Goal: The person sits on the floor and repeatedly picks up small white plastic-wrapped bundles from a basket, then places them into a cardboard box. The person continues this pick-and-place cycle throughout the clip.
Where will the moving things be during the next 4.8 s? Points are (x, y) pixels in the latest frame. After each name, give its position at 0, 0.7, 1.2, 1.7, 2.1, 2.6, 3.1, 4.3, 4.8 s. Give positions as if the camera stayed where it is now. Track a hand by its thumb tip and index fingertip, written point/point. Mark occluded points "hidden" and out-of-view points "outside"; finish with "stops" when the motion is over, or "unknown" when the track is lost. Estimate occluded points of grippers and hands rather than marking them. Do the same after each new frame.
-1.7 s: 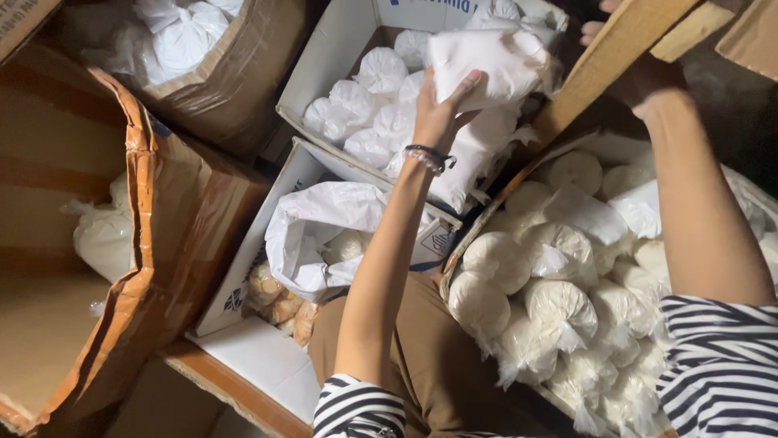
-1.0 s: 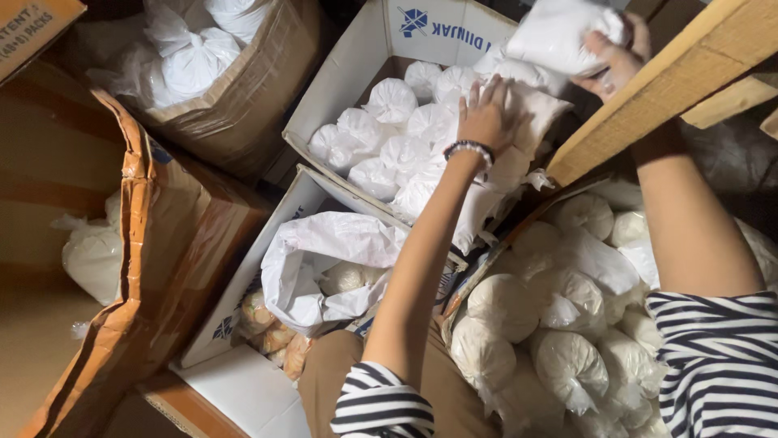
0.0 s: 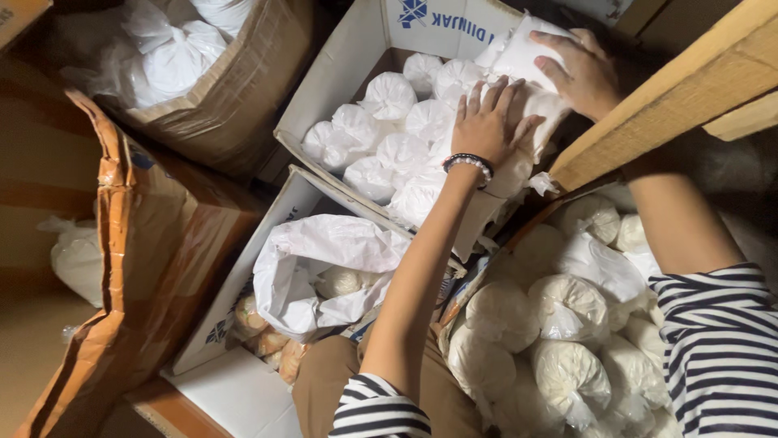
white plastic-wrapped powder packet: (535, 55) (560, 27) (531, 53) (528, 49) (531, 47) (540, 44) hidden hidden hidden
white plastic-wrapped powder packet: (602, 268) (602, 268) (602, 268) (602, 268) (602, 268) (602, 268) (602, 268) (574, 228) (573, 220)
left hand: (536, 120)/(514, 81) (541, 120)/(521, 78) (539, 121)/(518, 79) (540, 120)/(520, 77) (546, 114)/(525, 70) (508, 129)/(537, 94) (506, 177)/(515, 140) (568, 263)/(568, 229) (575, 257)/(566, 226)
right hand: (533, 65)/(533, 32) (557, 18)/outside (530, 55)/(534, 15) (535, 52)/(527, 18) (546, 41)/(546, 13) (567, 89)/(556, 65) (586, 131)/(578, 121) (547, 223)/(584, 199) (558, 223)/(590, 195)

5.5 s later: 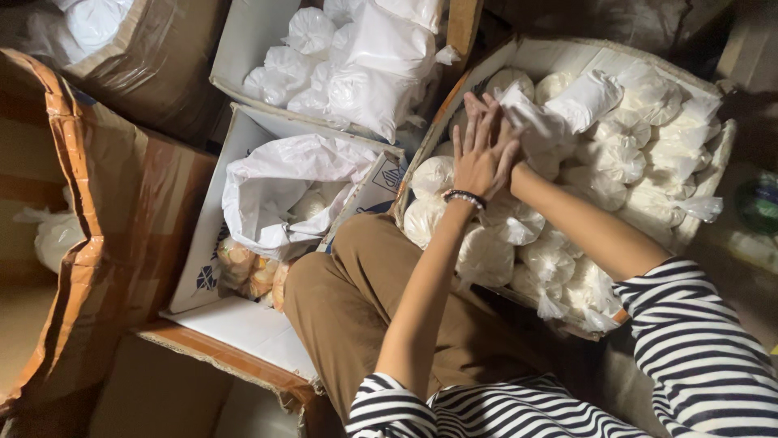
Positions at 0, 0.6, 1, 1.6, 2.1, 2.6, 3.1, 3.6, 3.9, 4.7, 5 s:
left hand: (515, 150)/(515, 130) (516, 176)/(516, 142) (521, 195)/(527, 168) (500, 195)/(507, 178) (504, 195)/(517, 163) (516, 176)/(522, 167) (496, 157)/(498, 153) (457, 136)/(468, 133) (454, 136)/(459, 127) (495, 149)/(500, 132) (524, 174)/(523, 157)
right hand: (474, 129)/(465, 91) (499, 124)/(492, 91) (499, 123)/(505, 99) (498, 118)/(506, 101) (496, 117)/(507, 100) (494, 114)/(505, 97) (494, 108)/(507, 94) (500, 118)/(507, 96) (498, 113)/(508, 97) (495, 136)/(505, 97) (495, 125)/(509, 94)

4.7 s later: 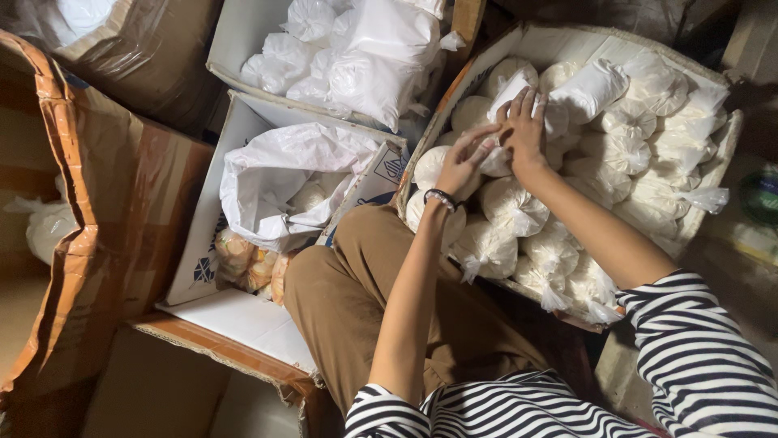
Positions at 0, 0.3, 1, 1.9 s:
white plastic-wrapped powder packet: (519, 103) (519, 104) (518, 103) (543, 112)
left hand: (497, 141)/(502, 123) (525, 167)/(525, 150) (513, 149)/(521, 145) (505, 135)/(501, 116)
right hand: (496, 129)/(507, 88) (496, 117)/(511, 86) (490, 102)/(528, 56) (512, 106)/(557, 97)

